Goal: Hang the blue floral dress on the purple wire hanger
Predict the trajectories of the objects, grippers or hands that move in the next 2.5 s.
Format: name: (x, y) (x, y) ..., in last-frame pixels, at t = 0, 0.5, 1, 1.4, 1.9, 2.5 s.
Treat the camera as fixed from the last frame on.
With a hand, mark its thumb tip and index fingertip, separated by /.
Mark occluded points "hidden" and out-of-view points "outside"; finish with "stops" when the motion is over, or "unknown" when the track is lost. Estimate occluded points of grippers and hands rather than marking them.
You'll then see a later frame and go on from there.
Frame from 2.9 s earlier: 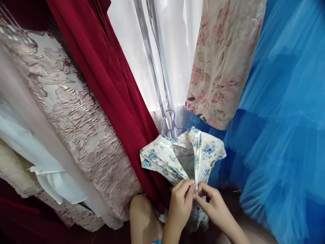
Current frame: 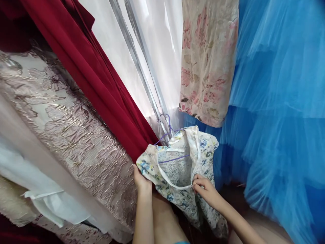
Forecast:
blue floral dress: (184, 182) (182, 180) (183, 181) (207, 207) (212, 212) (172, 189)
right hand: (193, 184)/(197, 194) (191, 197)/(196, 207) (188, 196)/(189, 206) (204, 214)/(194, 203) (224, 206)/(224, 201) (199, 174)/(200, 176)

